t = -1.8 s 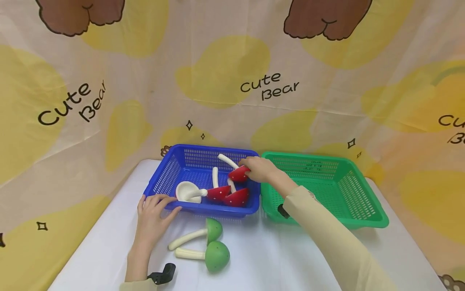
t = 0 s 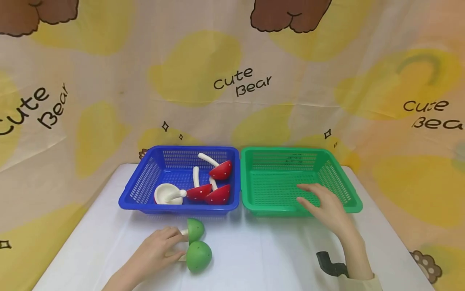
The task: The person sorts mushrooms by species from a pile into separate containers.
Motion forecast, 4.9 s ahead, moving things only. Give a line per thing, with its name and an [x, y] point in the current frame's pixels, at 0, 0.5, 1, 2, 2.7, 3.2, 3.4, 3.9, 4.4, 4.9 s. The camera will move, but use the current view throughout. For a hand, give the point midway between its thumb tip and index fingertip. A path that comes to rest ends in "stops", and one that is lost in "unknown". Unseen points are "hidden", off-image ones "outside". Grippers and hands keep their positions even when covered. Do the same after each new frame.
green-capped toy mushroom: [193, 256] [193, 256] [193, 256] [200, 254] [223, 240] [246, 224] [253, 217] [270, 198] [286, 187] [290, 194]
left hand: [185, 246] [184, 254] [184, 256] [189, 255] [209, 243] [232, 227] [239, 219] [256, 200] [271, 190] [274, 196]
right hand: [296, 193] [311, 205] [320, 209] stops

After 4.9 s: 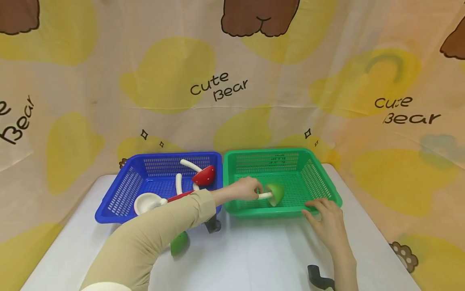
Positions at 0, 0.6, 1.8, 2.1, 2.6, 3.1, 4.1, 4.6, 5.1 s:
green-capped toy mushroom: [271, 195] [267, 200] [258, 196] stops
green-capped toy mushroom with curved stem: [177, 243] [177, 243] [177, 243] [177, 243] [177, 243] [177, 243] [177, 243] [177, 243] [163, 245]
left hand: [256, 198] [258, 201] [258, 202] [254, 207] [238, 221] [197, 228] [156, 240] [152, 249] [154, 248]

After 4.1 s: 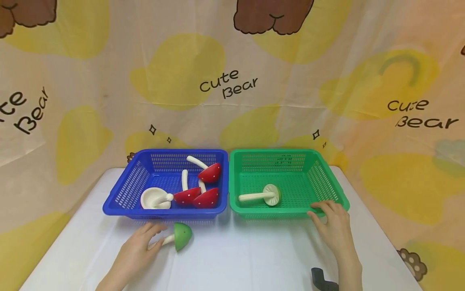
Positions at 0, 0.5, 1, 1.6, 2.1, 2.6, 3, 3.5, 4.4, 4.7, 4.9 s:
green-capped toy mushroom with curved stem: [174, 238] [174, 238] [173, 239] [178, 239] [192, 240] [216, 234] [234, 217] [252, 187] [262, 174] [265, 174] [265, 175]
left hand: [161, 235] [157, 244] [159, 243] [162, 244] [176, 244] [201, 237] [220, 221] [238, 191] [250, 176] [253, 175] [254, 179]

